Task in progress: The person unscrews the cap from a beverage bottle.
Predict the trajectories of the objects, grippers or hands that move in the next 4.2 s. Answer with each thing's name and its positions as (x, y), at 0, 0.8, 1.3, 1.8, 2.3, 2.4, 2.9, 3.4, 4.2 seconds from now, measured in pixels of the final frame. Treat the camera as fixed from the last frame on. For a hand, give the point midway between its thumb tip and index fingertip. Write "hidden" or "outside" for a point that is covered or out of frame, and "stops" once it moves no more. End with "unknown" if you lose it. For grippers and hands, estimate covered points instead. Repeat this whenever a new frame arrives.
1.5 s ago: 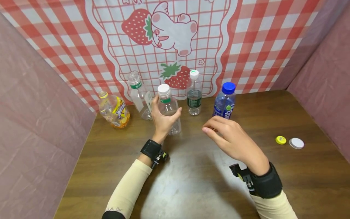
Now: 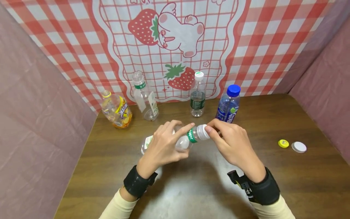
clear tea bottle with green neck band: (175, 140) (178, 145) (186, 156) (173, 140) stops
wide white bottle cap: (203, 132) (213, 138) (215, 146) (204, 134) stops
left hand: (194, 137) (200, 143) (204, 154) (194, 139) stops
right hand: (210, 129) (214, 137) (214, 144) (211, 132) (207, 133) (205, 133) (203, 132) (206, 128) (204, 133)

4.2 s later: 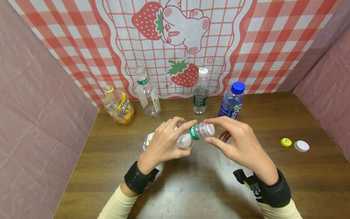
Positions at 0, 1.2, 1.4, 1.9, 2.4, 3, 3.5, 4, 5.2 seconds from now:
wide white bottle cap: (208, 129) (208, 128) (209, 128) (208, 128) (207, 130) (241, 137) (295, 155) (295, 154) (298, 156)
left hand: (197, 135) (196, 134) (196, 135) (196, 135) (196, 135) (194, 133) (196, 134) (196, 133) (187, 126)
right hand: (209, 130) (210, 130) (210, 129) (209, 129) (209, 131) (240, 137) (295, 153) (293, 152) (217, 132)

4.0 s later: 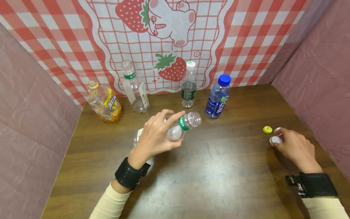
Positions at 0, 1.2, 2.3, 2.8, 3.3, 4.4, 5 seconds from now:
clear tea bottle with green neck band: (168, 130) (165, 125) (164, 92) (164, 87) stops
left hand: (187, 126) (177, 119) (171, 83) (168, 78) (167, 78) (193, 83) (196, 76)
right hand: (274, 139) (207, 124) (203, 128) (204, 127) (202, 127) (204, 126) (206, 125)

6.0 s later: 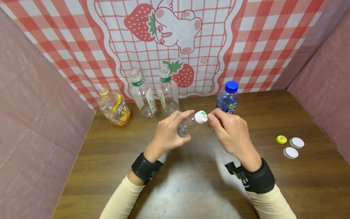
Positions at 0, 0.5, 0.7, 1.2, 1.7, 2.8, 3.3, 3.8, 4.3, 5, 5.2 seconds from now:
small water bottle with dark green label: (183, 128) (180, 127) (181, 129) (185, 138) (183, 139) (178, 132) (178, 137) (178, 135) stops
small white cap with green logo: (201, 117) (208, 124) (208, 124) (208, 125) (203, 128) (205, 124) (200, 127) (200, 124) stops
left hand: (194, 123) (193, 124) (195, 126) (198, 133) (195, 137) (192, 130) (191, 134) (190, 131) stops
right hand: (212, 119) (210, 126) (210, 127) (210, 128) (206, 130) (208, 128) (202, 130) (199, 125) (205, 123) (200, 125) (201, 123)

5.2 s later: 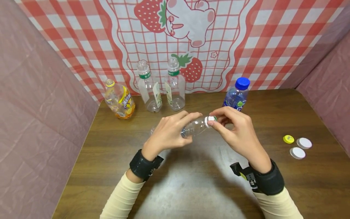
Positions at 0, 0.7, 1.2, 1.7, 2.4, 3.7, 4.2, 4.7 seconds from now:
small water bottle with dark green label: (184, 130) (185, 130) (184, 131) (190, 134) (186, 132) (177, 124) (183, 110) (202, 87)
small white cap with green logo: (212, 120) (213, 124) (213, 122) (262, 122) (326, 156) (324, 159) stops
left hand: (198, 127) (200, 128) (200, 128) (205, 130) (200, 127) (191, 118) (194, 103) (208, 79)
right hand: (213, 121) (215, 121) (214, 121) (262, 124) (328, 155) (221, 128) (223, 126) (230, 124)

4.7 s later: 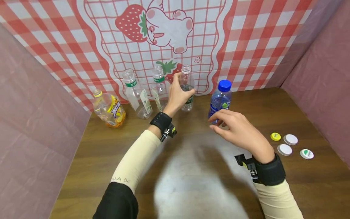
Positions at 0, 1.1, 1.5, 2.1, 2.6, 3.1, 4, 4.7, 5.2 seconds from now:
blue drink bottle: (220, 102) (220, 102) (220, 102) (220, 102) (222, 101) (212, 109) (188, 140) (186, 144) (181, 146)
blue bottle cap: (224, 85) (224, 85) (224, 85) (224, 85) (225, 85) (224, 92) (202, 131) (200, 132) (195, 137)
left hand: (192, 83) (191, 79) (198, 105) (222, 93) (228, 94) (224, 103) (197, 136) (195, 141) (192, 144)
right hand: (213, 126) (214, 124) (218, 122) (222, 121) (223, 120) (225, 120) (203, 130) (203, 136) (197, 138)

